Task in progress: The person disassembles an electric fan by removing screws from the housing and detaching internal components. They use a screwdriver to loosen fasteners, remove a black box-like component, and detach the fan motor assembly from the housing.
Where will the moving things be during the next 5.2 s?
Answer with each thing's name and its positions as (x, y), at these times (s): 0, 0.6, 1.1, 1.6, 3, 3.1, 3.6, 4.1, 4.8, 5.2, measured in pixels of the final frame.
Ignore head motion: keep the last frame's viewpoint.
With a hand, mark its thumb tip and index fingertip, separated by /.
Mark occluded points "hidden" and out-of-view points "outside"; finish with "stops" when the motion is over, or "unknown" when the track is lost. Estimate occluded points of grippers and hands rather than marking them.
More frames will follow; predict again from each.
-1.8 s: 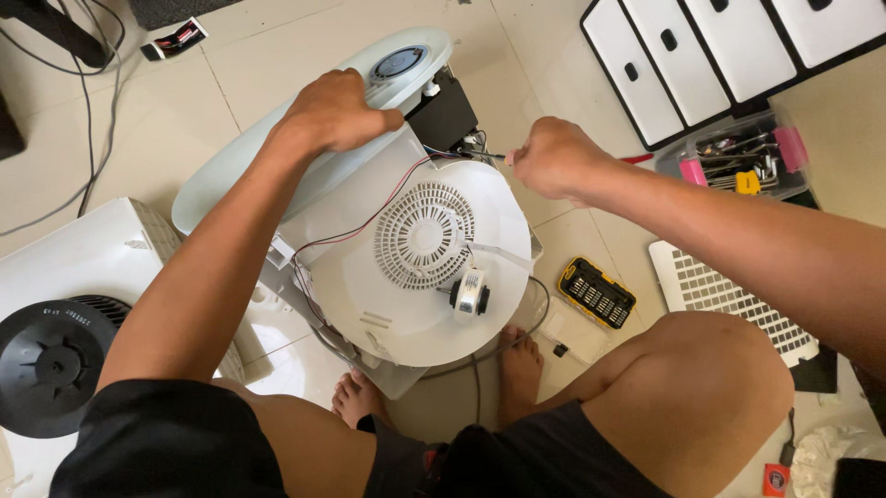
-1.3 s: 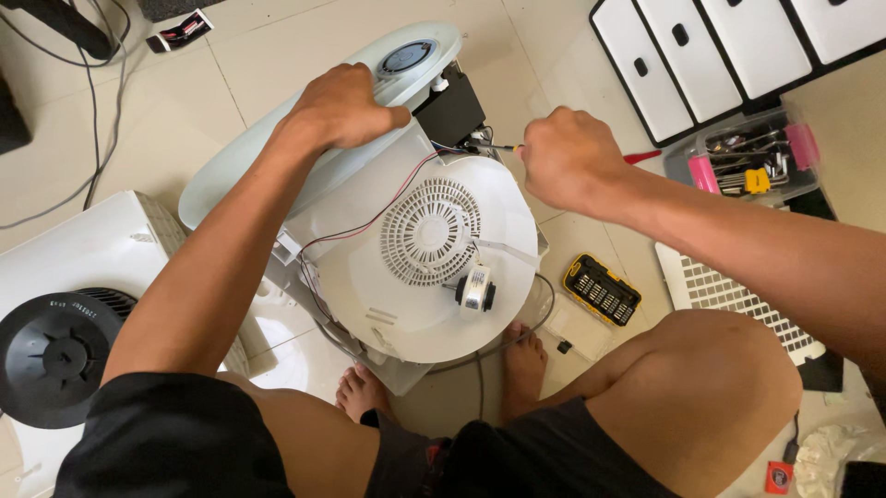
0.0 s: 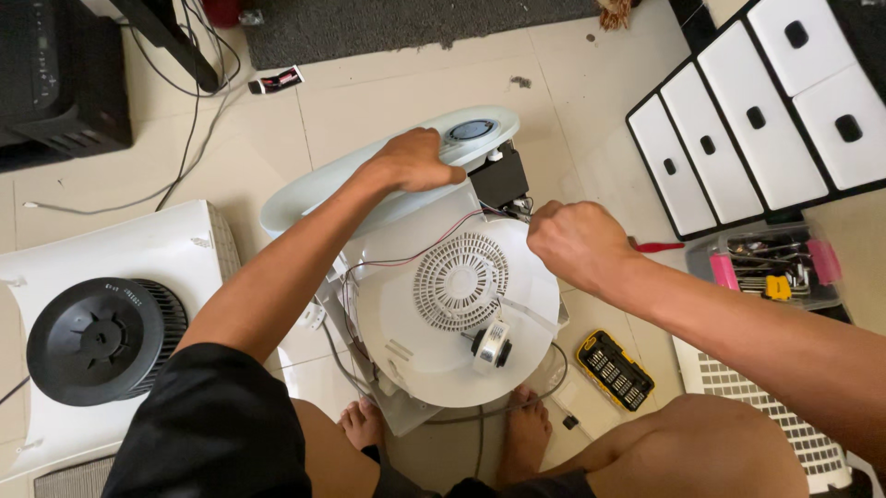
white fan housing with light blue top panel: (435, 271) (434, 261) (436, 268) (444, 253) (438, 240) stops
yellow and black screwdriver: (530, 217) (601, 258) (574, 281) (563, 284) hidden hidden hidden hidden hidden hidden
left hand: (457, 177)/(429, 159) (461, 169)/(436, 150) (463, 162)/(444, 144) (466, 157)/(453, 138) (281, 332)/(264, 292) (281, 332)/(263, 292) (280, 332)/(263, 291) (290, 326)/(275, 284) (285, 318)/(274, 275) (269, 324)/(252, 281)
right hand: (561, 239)/(562, 235) (620, 270)/(621, 271) (577, 290)/(583, 289) (563, 297)/(572, 297) (572, 340)/(561, 324) (569, 339)/(560, 324) (565, 340)/(556, 326) (565, 336)/(567, 321) (565, 335)/(569, 319) (566, 312)/(561, 300)

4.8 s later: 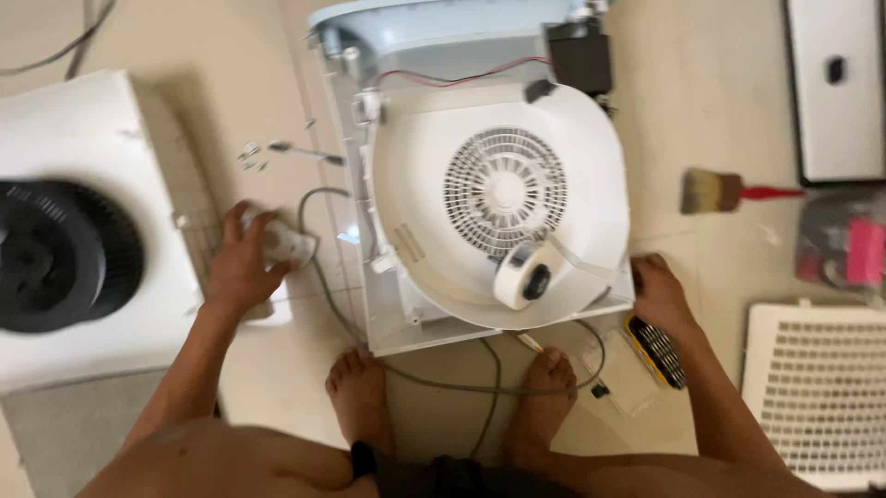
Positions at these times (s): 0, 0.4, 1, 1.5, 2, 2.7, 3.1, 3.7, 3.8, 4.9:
yellow and black screwdriver: hidden hidden hidden hidden hidden hidden (678, 133) (672, 191) (672, 190) (533, 173)
small silver screw: (302, 54) (302, 54) (302, 54) hidden hidden (278, 73) (348, 58) (485, 28) (482, 31) (385, 71)
left hand: (293, 269)/(273, 218) (275, 277)/(247, 226) (262, 231)/(229, 188) (287, 51)/(272, 34) (287, 47)/(285, 43) (276, 85)/(260, 77) (418, 21)/(415, 8) (474, 59)/(488, 22) (470, 60)/(479, 41) (380, 98)/(369, 82)
right hand: (619, 287)/(625, 267) (621, 258)/(615, 242) (619, 234)/(618, 213) (611, 225)/(623, 212) (608, 226)/(618, 213) (614, 200)/(615, 192) (679, 159)/(676, 168) (706, 231)/(693, 184) (702, 232)/(690, 187) (595, 202)/(585, 176)

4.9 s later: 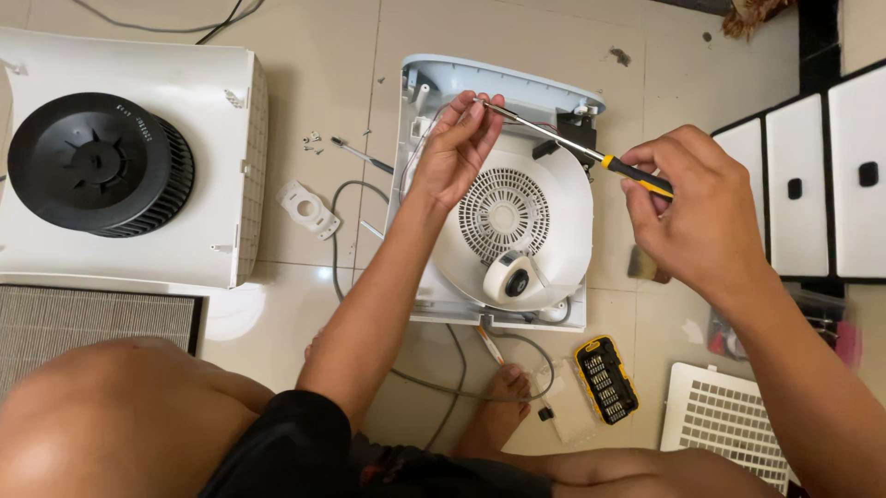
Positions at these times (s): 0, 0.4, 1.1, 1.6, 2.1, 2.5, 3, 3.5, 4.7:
yellow and black screwdriver: (595, 156) (536, 93) (461, 42) (454, 40) (446, 30) (452, 33) (455, 39) (451, 44) (429, 54)
small silver screw: (478, 98) (470, 86) (438, 81) (435, 87) (433, 83) (435, 86) (435, 88) hidden hidden
left hand: (476, 110)/(470, 98) (465, 95)/(456, 95) (449, 105)/(437, 82) (447, 107)/(432, 90) (445, 107)/(431, 84) (446, 109)/(425, 84) (445, 108)/(435, 88) (439, 100)/(434, 93) (436, 100)/(431, 91)
right hand: (629, 182)/(628, 163) (566, 110)/(559, 98) (478, 47)/(476, 38) (470, 34)/(471, 36) (470, 23)/(465, 20) (474, 23)/(471, 25) (462, 23)/(471, 23) (490, 34)/(469, 31) (429, 30)/(435, 13)

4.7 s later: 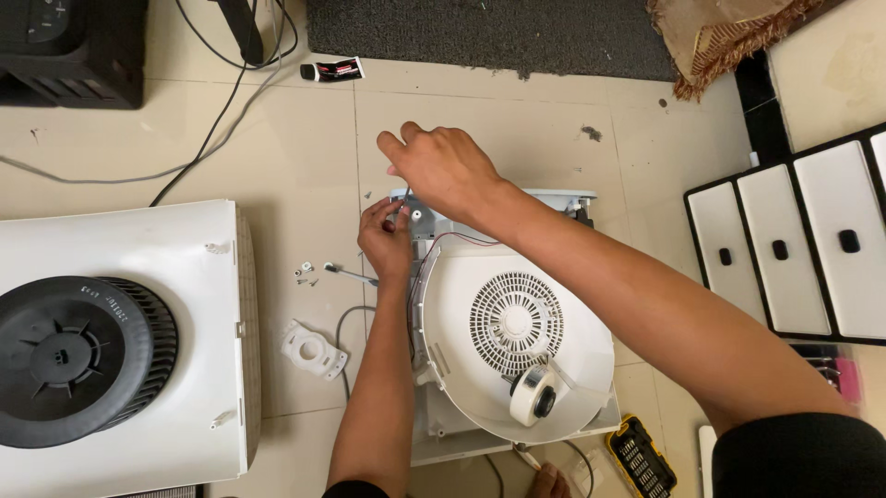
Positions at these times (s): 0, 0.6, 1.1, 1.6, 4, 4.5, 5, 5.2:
yellow and black screwdriver: (407, 192) hidden hidden (417, 181) (437, 183) (442, 190) (445, 198) (435, 192)
left hand: (407, 211)/(401, 202) (404, 212)/(400, 203) (404, 213)/(400, 203) (404, 211)/(399, 200) (444, 194)/(421, 185) (446, 202)/(424, 192) stops
right hand: (406, 172)/(408, 155) (405, 168)/(410, 150) (416, 176)/(405, 158) (441, 173)/(412, 148) unknown

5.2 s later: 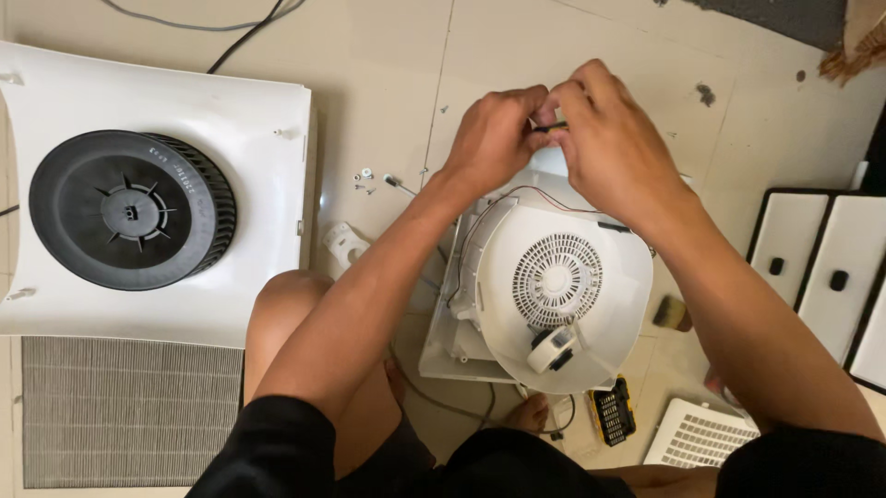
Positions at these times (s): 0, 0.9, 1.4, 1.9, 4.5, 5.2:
yellow and black screwdriver: (548, 127) (505, 122) (514, 109) (503, 103) (533, 149) (546, 117)
left hand: (553, 138)/(537, 118) (487, 144)/(484, 108) (528, 139)/(539, 101) (519, 109)/(521, 91) (538, 162)/(532, 148) (551, 129)/(546, 109)
right hand: (550, 140)/(550, 110) (531, 126)/(539, 109) (531, 128)/(538, 97) (522, 111)/(526, 85) outside outside

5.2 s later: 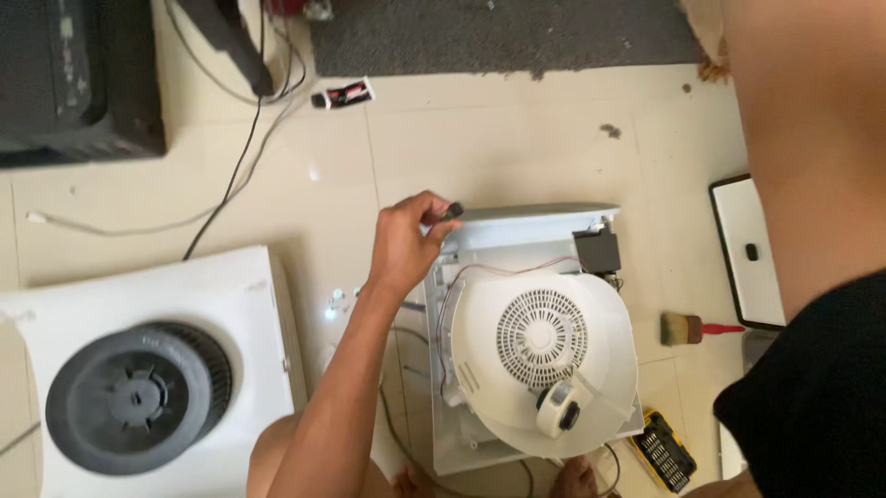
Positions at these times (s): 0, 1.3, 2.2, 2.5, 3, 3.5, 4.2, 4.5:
white fan housing with light blue top panel: (532, 335) (508, 304) (517, 299) (513, 301) (509, 304) (503, 307) (492, 313) (492, 313)
yellow and black screwdriver: (448, 214) (405, 210) (426, 188) (417, 188) (434, 189) (437, 195) (516, 290) (557, 315)
left hand: (457, 222)/(445, 209) (406, 232)/(388, 219) (421, 246)/(406, 212) (422, 245)/(399, 212) (421, 248)/(399, 213) (420, 251)/(398, 214) (357, 215)/(360, 207) (340, 211)/(345, 205)
right hand: (460, 71)/(469, 18) (434, 196)/(430, 193) (431, 183)/(447, 171) (444, 173)/(435, 173) (448, 188)/(459, 181) (452, 195)/(470, 189) (536, 300)/(535, 310) (574, 326)/(564, 338)

